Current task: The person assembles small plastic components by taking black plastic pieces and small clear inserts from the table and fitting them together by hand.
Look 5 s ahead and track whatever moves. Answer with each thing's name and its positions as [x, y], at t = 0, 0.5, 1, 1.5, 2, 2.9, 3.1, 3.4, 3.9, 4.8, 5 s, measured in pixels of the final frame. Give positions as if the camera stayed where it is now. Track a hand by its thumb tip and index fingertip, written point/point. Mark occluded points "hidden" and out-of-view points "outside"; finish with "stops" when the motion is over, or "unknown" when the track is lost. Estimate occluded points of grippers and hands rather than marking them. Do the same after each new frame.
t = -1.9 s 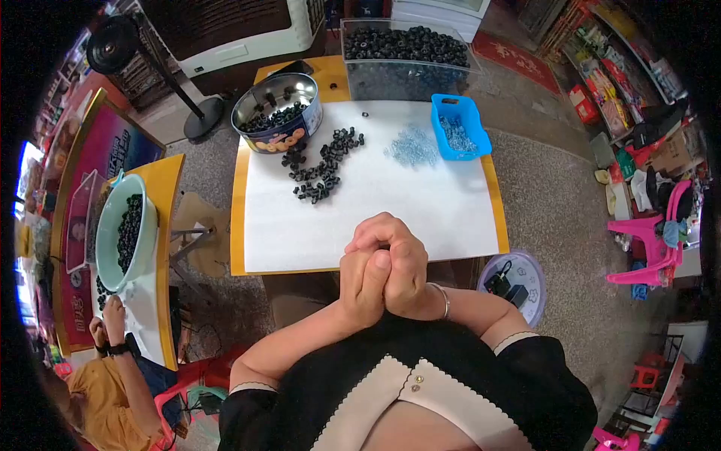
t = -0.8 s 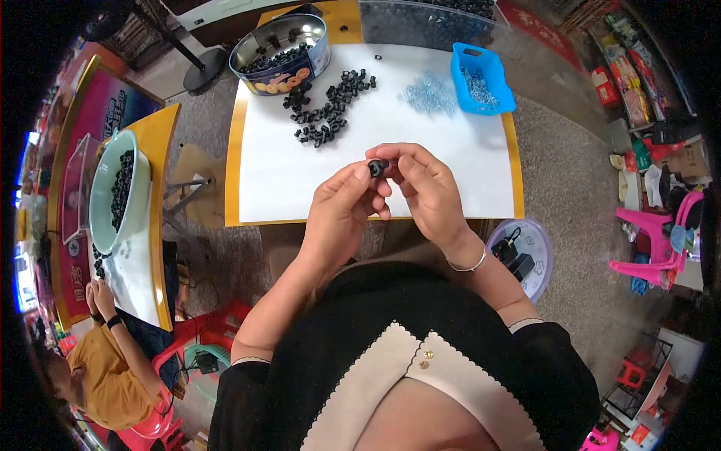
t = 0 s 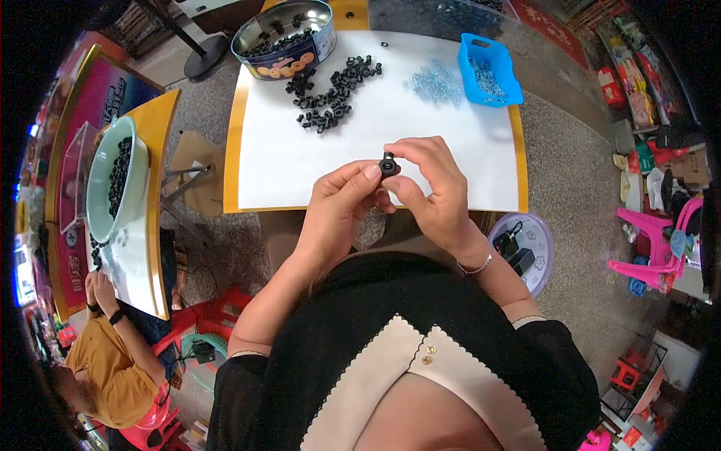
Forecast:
round blue cookie tin: [284, 39] [284, 39] [284, 39] [284, 39] [284, 39] [284, 39] [284, 39] [284, 39] [284, 39] [282, 24] [288, 15]
left hand: [372, 166]/[392, 171] [377, 162]/[392, 163] [378, 161]/[394, 156] [410, 186]/[408, 196] [423, 176]/[427, 190] [360, 146]/[391, 155] [336, 147]/[360, 155] [306, 150]/[322, 152] [292, 121]/[297, 119] [288, 86]/[283, 78] [310, 71]/[304, 62]
right hand: [392, 176]/[394, 150] [400, 178]/[394, 153] [397, 177]/[386, 159] [400, 194]/[395, 176] [421, 175]/[393, 165] [447, 36]/[443, 26] outside [399, 16]/[396, 13] [363, 79]/[358, 68] [321, 38]/[319, 26] [323, 26]/[322, 14]

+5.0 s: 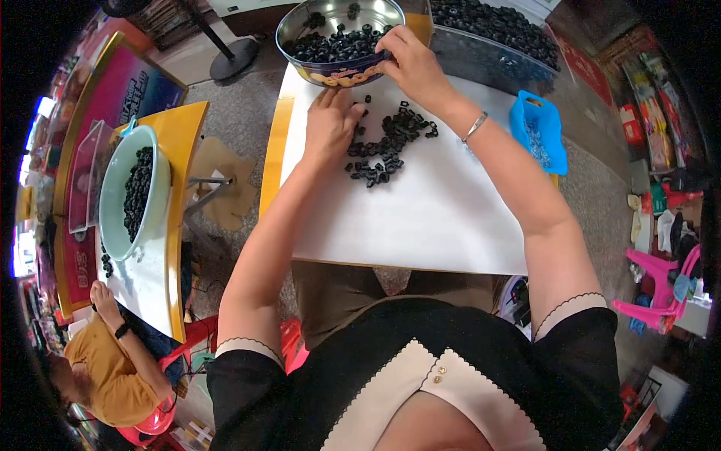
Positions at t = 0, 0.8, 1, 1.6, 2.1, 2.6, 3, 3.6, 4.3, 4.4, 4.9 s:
round blue cookie tin: [340, 41] [345, 67] stops
round black plastic cap: hidden hidden hidden [348, 190] [393, 193] [434, 203] stops
small clear plastic insert: hidden hidden hidden hidden hidden hidden hidden [483, 172] [478, 180] [478, 191] [473, 205]
left hand: [358, 108]/[351, 95] [360, 162]/[362, 137] [352, 164]/[349, 135] [356, 221]/[346, 209] [348, 201]/[348, 186] [350, 213]/[342, 194] [361, 229]/[354, 213] [403, 234]/[402, 220] [458, 217]/[459, 206] [463, 199]/[461, 194] [465, 204]/[468, 201]
right hand: [379, 62]/[381, 48] [387, 91]/[385, 76] [400, 125]/[400, 117] [370, 187]/[367, 182] [398, 198]/[397, 190] [437, 210]/[442, 197] [488, 168]/[490, 163] [486, 174]/[487, 169] [482, 182]/[484, 177] [481, 196]/[483, 188] [484, 211]/[480, 204]

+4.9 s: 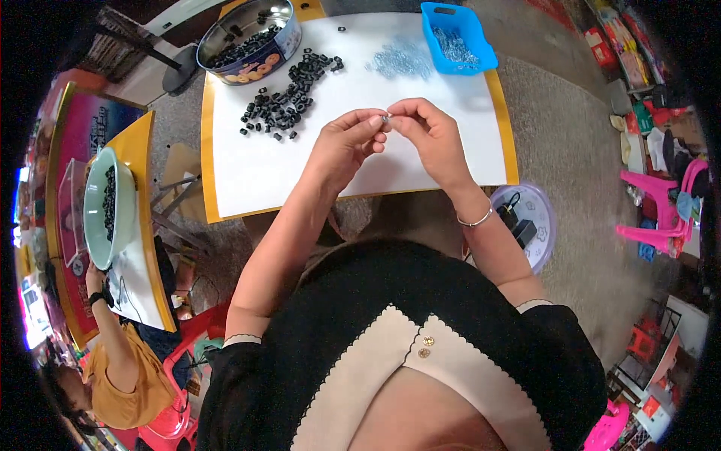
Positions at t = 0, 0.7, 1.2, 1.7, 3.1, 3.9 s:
small clear plastic insert: [386, 117] [390, 115] [396, 105] [395, 96] [403, 91] [389, 96]
left hand: [378, 119]/[384, 116] [382, 111]/[388, 113] [389, 103]/[388, 104] [389, 87]/[394, 100] [372, 86]/[370, 83] [384, 94]/[388, 100]
right hand: [396, 118]/[392, 113] [400, 110]/[398, 117] [403, 101]/[397, 113] [403, 93]/[402, 96] [409, 90]/[407, 93] [394, 99]/[391, 96]

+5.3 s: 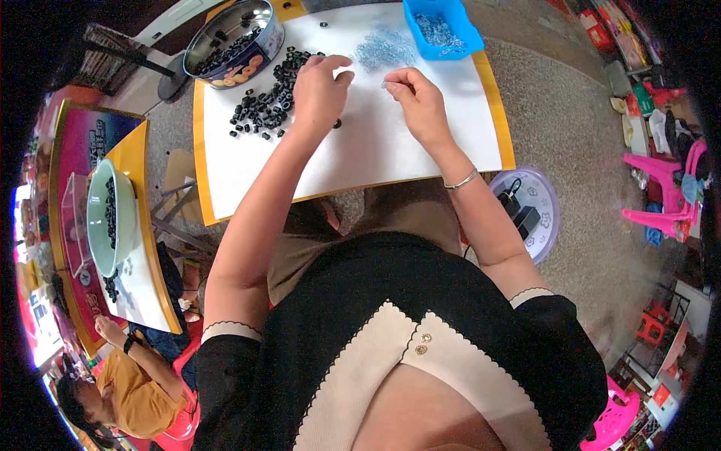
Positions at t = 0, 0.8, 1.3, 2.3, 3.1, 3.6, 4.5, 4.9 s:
round black plastic cap: [337, 123] [337, 123] [337, 123] [337, 123] [333, 128] [323, 144] [333, 148] [332, 160]
small clear plastic insert: [384, 85] [388, 100] [391, 89] hidden hidden hidden hidden hidden
left hand: [349, 73]/[347, 67] [384, 98]/[390, 111] [382, 87]/[387, 98] [291, 120]/[290, 119] [318, 132]/[333, 134] [313, 144]/[325, 138] [320, 147]/[330, 138] [321, 157]/[334, 153]
right hand: [390, 85]/[389, 81] [394, 93]/[394, 100] [401, 92]/[401, 87] [412, 95]/[409, 84] [334, 138]/[328, 125] [397, 127]/[395, 117] [335, 149]/[340, 143] [338, 153]/[345, 147]

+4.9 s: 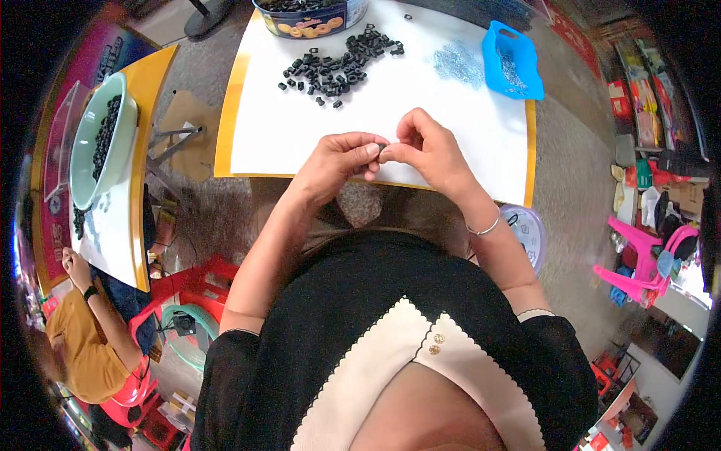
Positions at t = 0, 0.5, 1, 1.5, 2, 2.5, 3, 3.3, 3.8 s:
round black plastic cap: [381, 149] [327, 138] [345, 127] [351, 132] [358, 138] [376, 153] [380, 147] [389, 155] [387, 152]
small black plastic piece: [337, 104] [338, 103] [353, 126] [357, 133] hidden hidden hidden hidden hidden
left hand: [376, 143]/[387, 143] [316, 136]/[332, 129] [334, 125]/[347, 118] [347, 131]/[354, 123] [353, 138]/[363, 127] [363, 144]/[384, 146] [369, 138]/[392, 148] [374, 142]/[390, 149] [374, 147]/[391, 142]
right hand: [394, 145]/[402, 141] [344, 107]/[340, 98] [362, 127]/[362, 120] [363, 136]/[365, 130] [366, 149]/[373, 137] [373, 168]/[376, 145] [378, 163]/[371, 135] [380, 166]/[378, 145] [404, 156]/[397, 138]

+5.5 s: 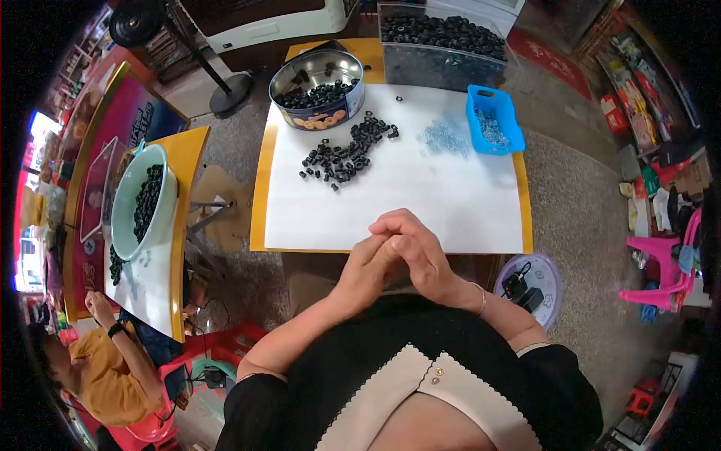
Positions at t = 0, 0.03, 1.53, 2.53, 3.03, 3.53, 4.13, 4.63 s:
left hand: [395, 232]/[400, 254] [396, 232]/[403, 253] [387, 227]/[389, 223] [380, 227]/[402, 244] [379, 224]/[393, 234] [379, 224]/[401, 225] [380, 230]/[392, 222] [380, 231]/[391, 227]
right hand: [399, 236]/[381, 228] [397, 236]/[380, 229] [393, 225]/[402, 225] [391, 247]/[393, 231] [405, 224]/[398, 219] [395, 239]/[389, 224] [406, 233]/[400, 225] [393, 242]/[380, 220]

